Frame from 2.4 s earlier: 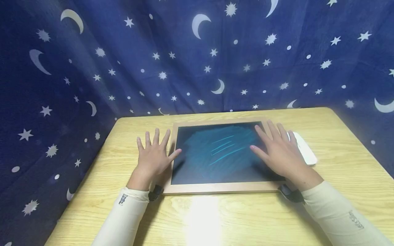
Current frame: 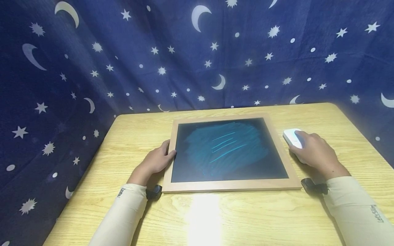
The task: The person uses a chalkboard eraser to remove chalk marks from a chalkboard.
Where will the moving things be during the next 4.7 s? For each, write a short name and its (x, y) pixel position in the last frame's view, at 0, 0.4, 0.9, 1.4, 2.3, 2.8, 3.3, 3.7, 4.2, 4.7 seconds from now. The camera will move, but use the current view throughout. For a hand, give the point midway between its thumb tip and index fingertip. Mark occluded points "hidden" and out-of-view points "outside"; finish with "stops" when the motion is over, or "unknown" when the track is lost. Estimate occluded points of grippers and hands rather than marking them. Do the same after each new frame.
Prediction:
white chalkboard eraser: (297, 143) (297, 144) (295, 143) (294, 141) (291, 140) (286, 139) (273, 137) (264, 137) (259, 138) (261, 141)
right hand: (296, 138) (296, 138) (294, 137) (293, 136) (290, 133) (284, 133) (271, 134) (262, 135) (258, 136) (257, 137)

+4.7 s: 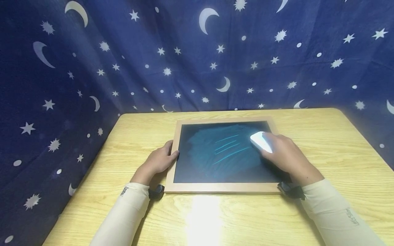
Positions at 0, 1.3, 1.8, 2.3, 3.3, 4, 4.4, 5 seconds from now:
white chalkboard eraser: (265, 144) (271, 144) (271, 145) (271, 145) (259, 149) (243, 162) (239, 165) (243, 161)
right hand: (261, 140) (269, 143) (269, 143) (267, 146) (257, 152) (240, 166) (236, 169) (240, 165)

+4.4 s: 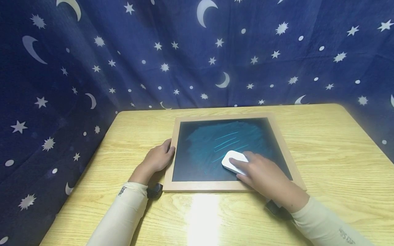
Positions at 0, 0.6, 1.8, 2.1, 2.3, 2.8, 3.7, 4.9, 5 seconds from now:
white chalkboard eraser: (238, 163) (243, 159) (243, 157) (244, 156) (245, 155) (261, 143) (259, 144) (245, 154) (245, 154)
right hand: (235, 168) (239, 163) (240, 161) (240, 161) (241, 159) (258, 144) (256, 147) (241, 158) (242, 158)

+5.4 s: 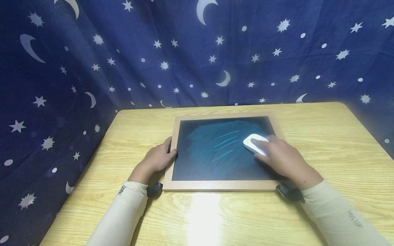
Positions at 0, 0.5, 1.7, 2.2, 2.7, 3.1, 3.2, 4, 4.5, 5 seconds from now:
white chalkboard eraser: (259, 146) (265, 144) (235, 161) (227, 171) (237, 157) (256, 145) (259, 144) (259, 144) (248, 149) (226, 168)
right hand: (256, 149) (261, 145) (232, 166) (223, 176) (234, 160) (252, 147) (256, 145) (260, 147) (249, 152) (225, 171)

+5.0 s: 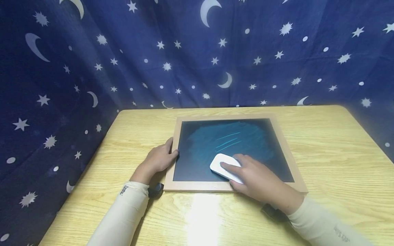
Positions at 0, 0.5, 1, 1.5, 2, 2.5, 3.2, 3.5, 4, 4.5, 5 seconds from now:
white chalkboard eraser: (228, 169) (221, 175) (225, 169) (251, 147) (265, 141) (267, 140) (248, 142) (232, 152) (217, 166) (218, 166) (239, 147)
right hand: (227, 172) (219, 180) (224, 172) (251, 148) (264, 141) (267, 140) (248, 144) (231, 156) (215, 171) (217, 169) (239, 149)

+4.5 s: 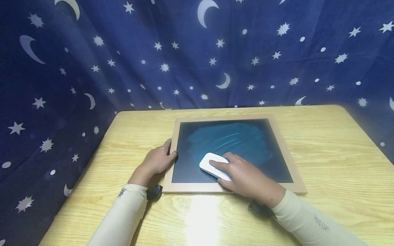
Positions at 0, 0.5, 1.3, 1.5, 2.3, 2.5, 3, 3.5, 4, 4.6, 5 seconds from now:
white chalkboard eraser: (217, 167) (238, 148) (256, 141) (256, 141) (227, 164) (224, 166) (219, 170) (217, 169) (227, 152) (263, 136) (263, 136)
right hand: (215, 170) (237, 150) (254, 141) (254, 142) (224, 169) (222, 172) (216, 175) (214, 174) (225, 155) (260, 136) (259, 136)

